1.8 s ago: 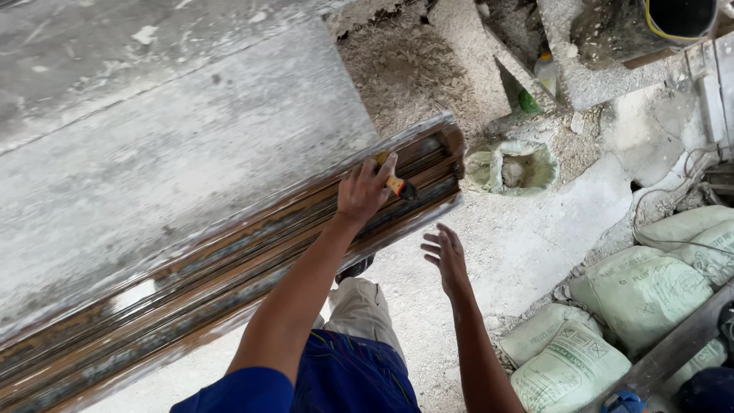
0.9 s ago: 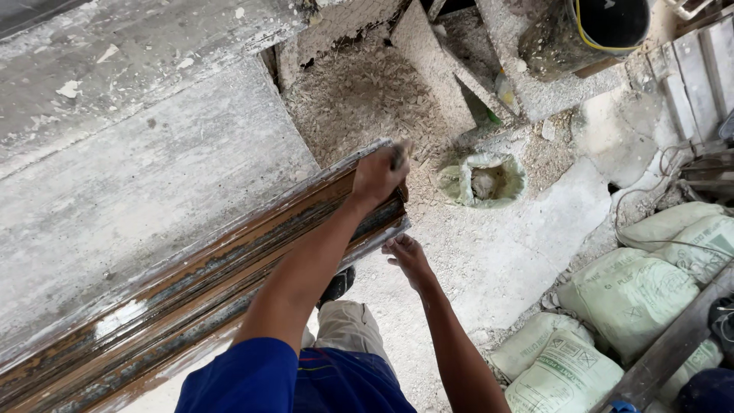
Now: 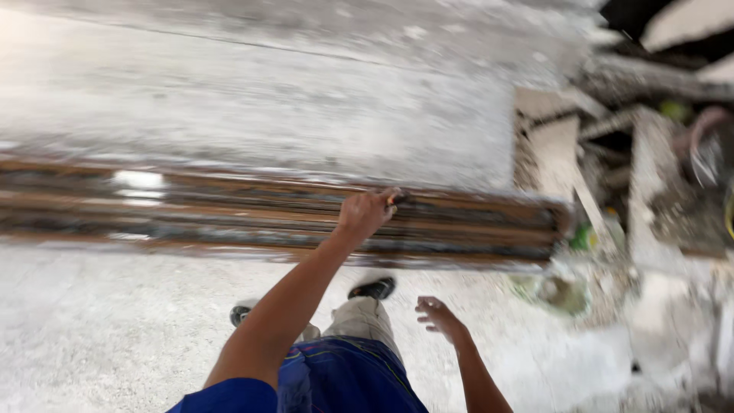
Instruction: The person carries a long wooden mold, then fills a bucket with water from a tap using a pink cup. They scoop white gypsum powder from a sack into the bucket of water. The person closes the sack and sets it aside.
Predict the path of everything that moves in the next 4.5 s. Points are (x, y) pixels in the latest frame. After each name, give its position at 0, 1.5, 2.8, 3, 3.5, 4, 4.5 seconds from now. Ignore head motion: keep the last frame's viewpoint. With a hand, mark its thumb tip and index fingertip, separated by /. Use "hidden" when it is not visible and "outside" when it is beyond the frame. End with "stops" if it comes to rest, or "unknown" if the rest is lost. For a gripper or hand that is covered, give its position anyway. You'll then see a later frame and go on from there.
paintbrush with black-tipped handle: (393, 200) outside outside outside (4, 146) (251, 179) (419, 201)
left hand: (394, 209)/(396, 187) outside outside outside (20, 161)/(10, 161) (253, 195)/(258, 180) (422, 210)/(422, 198)
right hand: (419, 299)/(417, 299) outside outside outside (158, 307)/(164, 297) (298, 296)/(299, 291) (442, 306)/(435, 300)

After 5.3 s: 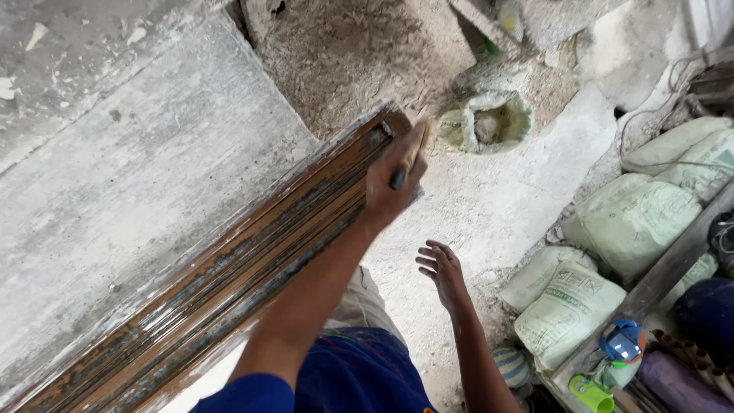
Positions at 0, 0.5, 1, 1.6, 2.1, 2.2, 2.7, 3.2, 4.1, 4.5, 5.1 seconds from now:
paintbrush with black-tipped handle: (411, 153) (365, 159) (104, 356) outside outside outside outside outside outside outside outside
left hand: (425, 158)/(421, 131) (378, 158)/(363, 128) (150, 314)/(138, 298) outside outside outside outside outside outside outside outside
right hand: (434, 246)/(426, 242) (434, 233)/(427, 225) (290, 238)/(288, 231) outside outside outside outside outside outside outside outside

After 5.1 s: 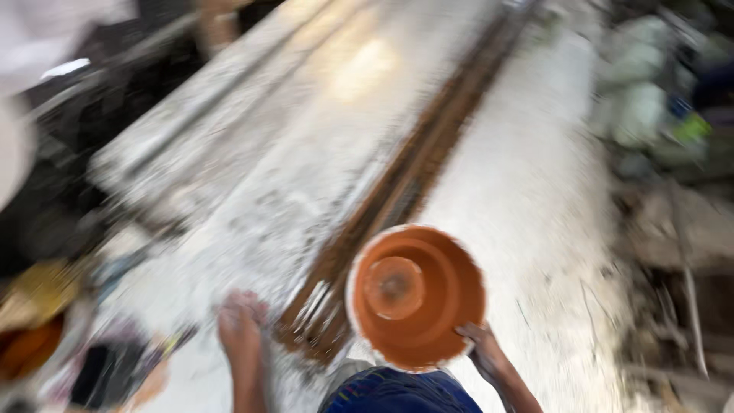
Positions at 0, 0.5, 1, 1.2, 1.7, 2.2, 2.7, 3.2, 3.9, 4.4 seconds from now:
orange plastic bucket: (416, 297) (518, 253) (556, 192) (582, 150) (615, 80) (645, 10) outside outside outside outside
left hand: (238, 293)/(247, 289) (495, 222)/(484, 220) (548, 150)/(536, 150) (580, 105)/(568, 104) (613, 40)/(602, 42) outside outside outside outside outside
right hand: (460, 328)/(461, 326) (543, 289)/(535, 282) (577, 223)/(569, 223) (595, 188)/(592, 187) (626, 114)/(622, 113) (656, 37)/(655, 38) (688, 0)/(686, 2) outside outside outside

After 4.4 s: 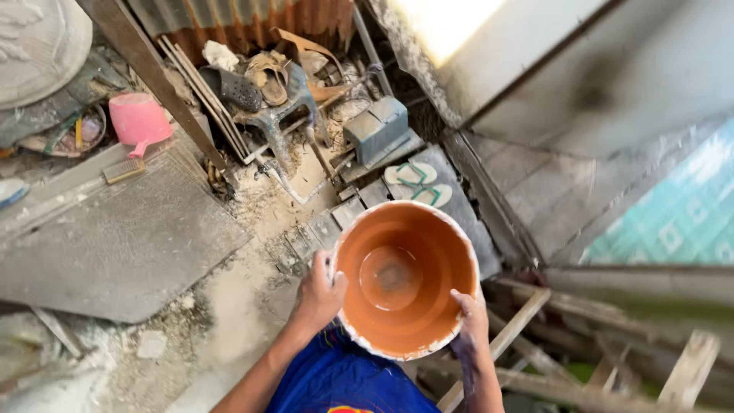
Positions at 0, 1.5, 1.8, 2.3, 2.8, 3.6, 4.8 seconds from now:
orange plastic bucket: (405, 280) (293, 250) (254, 286) (247, 288) stops
pink plastic cup with handle: (140, 120) (140, 120) (140, 120) (140, 120) (193, 154) (253, 191) (252, 189)
left hand: (342, 271)/(334, 255) (312, 274)/(308, 281) (278, 277)/(280, 290) (210, 209)/(199, 213) unknown
right hand: (454, 290)/(454, 268) (305, 195)/(296, 201) (276, 216)/(272, 215) (269, 183)/(263, 188) (268, 180)/(260, 178) (249, 176)/(258, 166) (259, 169)/(249, 172)

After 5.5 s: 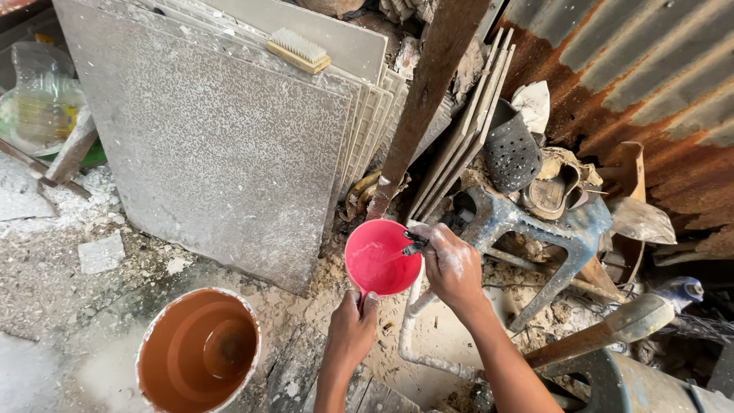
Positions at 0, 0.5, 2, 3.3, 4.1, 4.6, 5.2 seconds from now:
left hand: (371, 301)/(369, 311) (366, 293)/(365, 300) (357, 300)/(346, 295) (357, 299)/(355, 300) (357, 303)/(356, 303) (357, 301)/(356, 303) (360, 300)/(361, 307)

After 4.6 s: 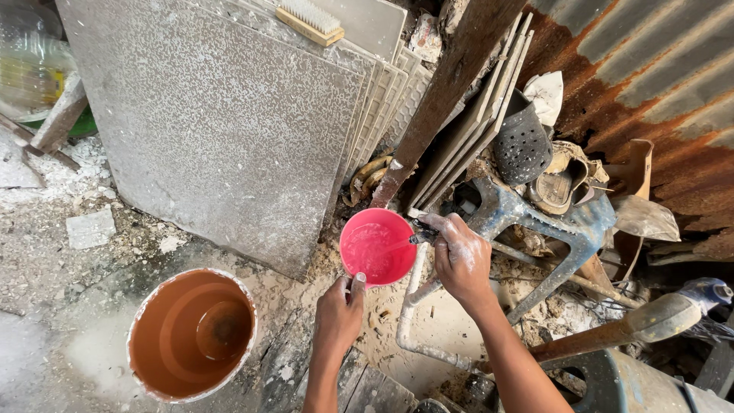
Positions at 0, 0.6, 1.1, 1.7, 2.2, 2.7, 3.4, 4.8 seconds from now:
left hand: (358, 287)/(356, 289) (362, 286)/(362, 293) (363, 283)/(362, 292) (361, 286)/(364, 295) (362, 286)/(363, 293) (363, 286)/(365, 296) (364, 285)/(367, 298) (372, 292)/(375, 298)

